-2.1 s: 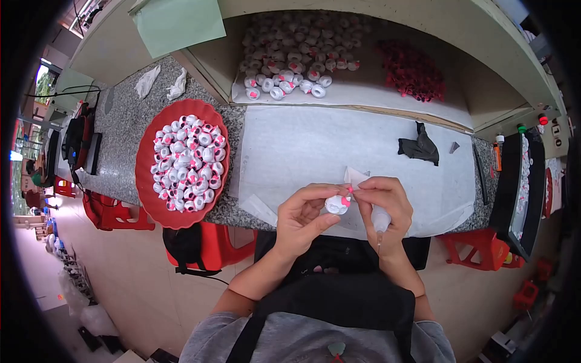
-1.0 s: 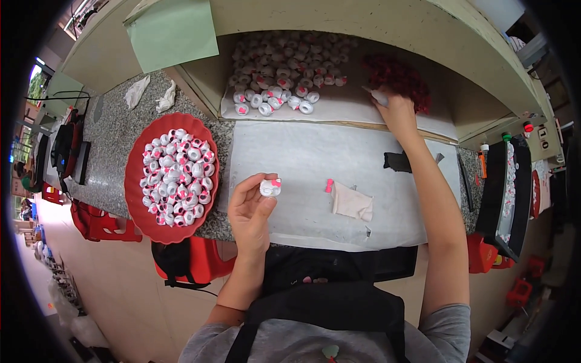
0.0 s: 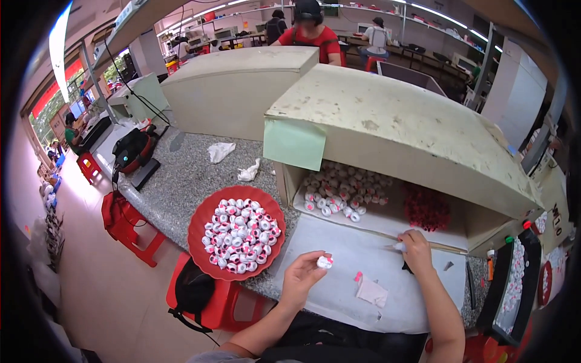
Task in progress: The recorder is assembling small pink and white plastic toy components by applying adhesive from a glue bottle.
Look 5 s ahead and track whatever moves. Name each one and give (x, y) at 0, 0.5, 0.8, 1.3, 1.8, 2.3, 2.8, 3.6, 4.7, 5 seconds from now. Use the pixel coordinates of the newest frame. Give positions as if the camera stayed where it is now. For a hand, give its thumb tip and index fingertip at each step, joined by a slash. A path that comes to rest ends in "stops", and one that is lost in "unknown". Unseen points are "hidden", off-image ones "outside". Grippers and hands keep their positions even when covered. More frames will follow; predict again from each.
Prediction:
white toy head with pink bow: (324, 261) (338, 269) (343, 276) (348, 282) (345, 283) (351, 289) (351, 291) (351, 286) (360, 280) (364, 288)
translucent glue bottle: (400, 247) (387, 278) (383, 286) (377, 284) (369, 292) (372, 291) (373, 293) (373, 292) (379, 287) (379, 295)
small pink plastic piece: hidden (364, 276) (353, 287) (347, 286) (347, 289) (351, 293) (352, 295) (352, 291) hidden hidden
left hand: (325, 273)/(321, 254) (337, 279)/(336, 260) (342, 285)/(342, 268) (343, 290)/(347, 277) (341, 291)/(343, 275) (343, 296)/(349, 282) (344, 296)/(349, 284) (342, 294)/(349, 280) (352, 287)/(359, 277) (357, 298)/(364, 285)
right hand: (406, 248)/(403, 238) (366, 279)/(371, 275) (359, 289)/(364, 284) (354, 287)/(360, 284) (347, 296)/(356, 278) (349, 298)/(353, 281) (349, 299)/(354, 285) (351, 294)/(353, 279) (363, 285)/(367, 272) (364, 292)/(371, 279)

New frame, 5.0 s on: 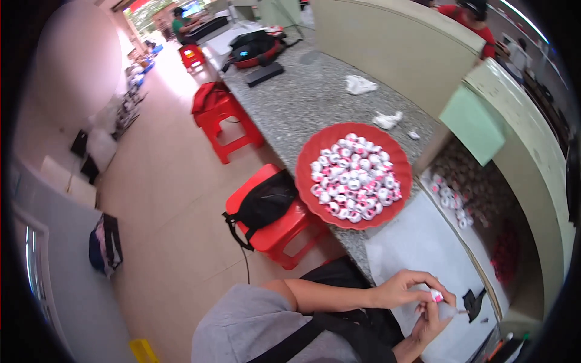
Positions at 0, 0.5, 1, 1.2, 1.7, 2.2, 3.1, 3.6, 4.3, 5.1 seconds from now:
white toy head with pink bow: (437, 296) (399, 216) hidden hidden hidden hidden hidden hidden hidden hidden
translucent glue bottle: (445, 310) (457, 313) (460, 300) stops
small pink plastic piece: (450, 276) (450, 276) (448, 283) (447, 285) hidden hidden (407, 291) stops
black craft knife: (483, 347) (483, 347) (483, 347) (483, 347) (484, 345) (395, 317) (385, 309) stops
left hand: (429, 302)/(440, 293) (396, 225)/(398, 212) (430, 283)/(439, 278) (431, 277)/(438, 273) (416, 275)/(424, 273) (383, 285)/(394, 288) (380, 290)/(388, 290) stops
right hand: (434, 299)/(444, 290) (442, 307)/(459, 295) (450, 301)/(460, 293) (449, 304)/(465, 296) (481, 351)/(490, 345) (387, 336)/(405, 316) (382, 332)/(397, 314) (384, 334)/(397, 313) stops

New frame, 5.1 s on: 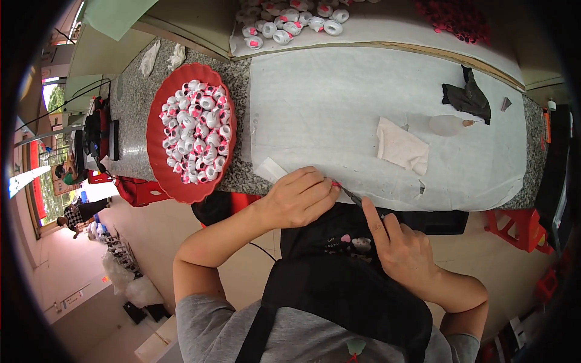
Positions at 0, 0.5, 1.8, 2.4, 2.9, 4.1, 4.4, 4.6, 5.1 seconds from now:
small pink plastic piece: (336, 184) (336, 186) (336, 183) (339, 187) (341, 189) (341, 186) (343, 182) (343, 182) (357, 199)
black craft knife: (357, 200) (360, 201) (361, 200) (362, 203) (357, 200) (358, 201) (361, 203) (366, 205) (412, 199)
left hand: (325, 197)/(334, 188) (325, 197)/(333, 191) (324, 194)/(333, 184) (330, 197)/(335, 191) (331, 197)/(336, 191) (331, 196)/(337, 190) (332, 195)/(338, 188) (333, 194)/(337, 188) (352, 202)/(355, 201)
right hand: (387, 236)/(373, 200) (390, 236)/(376, 199) (386, 235)/(374, 200) (389, 235)/(375, 206) (386, 233)/(373, 202) (387, 234)/(373, 200) (391, 232)/(376, 201) (396, 231)/(382, 201) (383, 216)/(384, 193)

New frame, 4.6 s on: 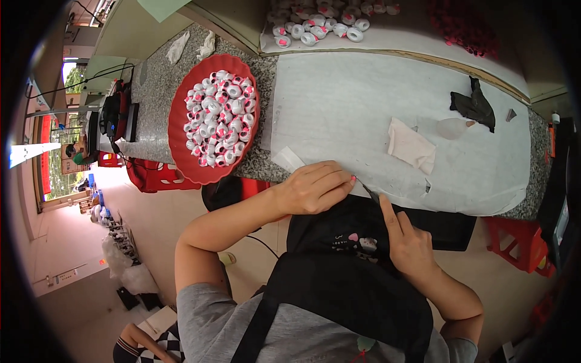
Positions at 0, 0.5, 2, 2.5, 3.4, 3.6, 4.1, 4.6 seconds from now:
translucent glue bottle: (452, 128) (452, 128) (452, 128) (452, 128) (447, 132) (448, 133) (455, 130) (472, 144)
small pink plastic piece: (353, 178) (366, 195) hidden hidden (403, 37) hidden hidden hidden
black craft knife: (374, 197) (402, 188) hidden hidden (539, 159) stops
left hand: (343, 187)/(348, 181) (361, 196)/(364, 194) (392, 198)/(397, 189) (373, 149)/(371, 141) (403, 21)/(401, 15) (406, 36)/(404, 29) (392, 5)/outside (410, 8)/(410, 3)
right hand: (400, 230)/(389, 198) (389, 209)/(392, 189) (537, 163)/(548, 160) (532, 168)/(535, 156) (441, 138)/(450, 122) (441, 138)/(451, 124) (446, 136)/(462, 122) (468, 152)/(476, 130)

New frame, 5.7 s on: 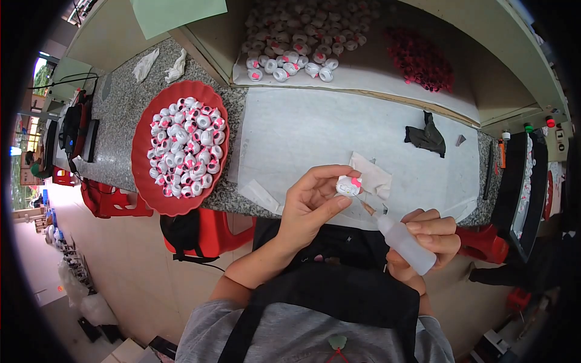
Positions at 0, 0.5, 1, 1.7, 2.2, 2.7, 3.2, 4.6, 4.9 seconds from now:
translucent glue bottle: (404, 243) (403, 245) (400, 246) (406, 247) (402, 248) (396, 247) (438, 218) (416, 142) (400, 177)
white toy head with pink bow: (349, 186) (349, 188) (350, 190) (351, 191) (353, 193) (352, 192) (331, 179) (357, 164) (359, 170)
small pink plastic piece: hidden hidden hidden hidden hidden hidden hidden (382, 133) (373, 158)
left hand: (349, 201)/(346, 168) (348, 203)/(347, 171) (349, 206)/(349, 174) (348, 205)/(350, 174) (350, 208)/(352, 176) (351, 206)/(356, 180) (334, 194)/(334, 166) (352, 178)/(353, 146) (360, 184)/(363, 153)
right hand: (384, 258)/(423, 236) (370, 261)/(419, 244) (371, 261)/(416, 246) (379, 256)/(420, 245) (383, 263)/(417, 249) (373, 267)/(410, 250) (417, 224)/(444, 209) (393, 118)/(395, 122) (377, 159)/(377, 151)

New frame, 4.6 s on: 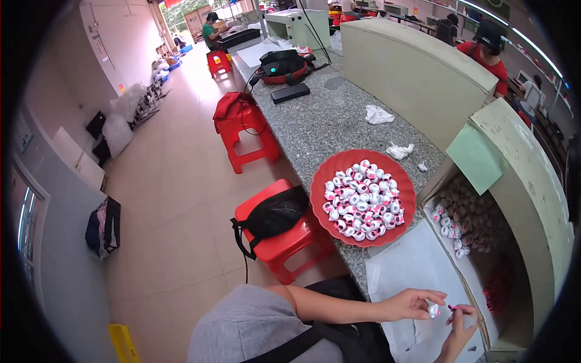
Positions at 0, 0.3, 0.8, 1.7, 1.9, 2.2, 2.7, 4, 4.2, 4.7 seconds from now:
translucent glue bottle: (468, 321) (447, 331) (445, 344) (430, 342) stops
white toy head with pink bow: (434, 310) (430, 314) (428, 315) (422, 319) (420, 318) (419, 323) (417, 327) (419, 323) stops
small pink plastic piece: (452, 308) (437, 315) (437, 325) (418, 324) (418, 323) (416, 328) (414, 331) hidden hidden hidden
left hand: (426, 315)/(441, 301) (425, 321)/(440, 308) (420, 322)/(435, 310) (413, 324)/(428, 316) (413, 324)/(428, 313) (410, 324)/(424, 314) (410, 328)/(421, 321) (411, 324)/(423, 317) (412, 324)/(423, 318) (420, 322)/(427, 316)
right hand: (465, 304)/(463, 307) (439, 317)/(442, 314) (440, 329)/(439, 332) (421, 329)/(424, 329) (418, 328)/(423, 327) (411, 332)/(428, 316) (411, 332)/(423, 320) (416, 328)/(424, 317) stops

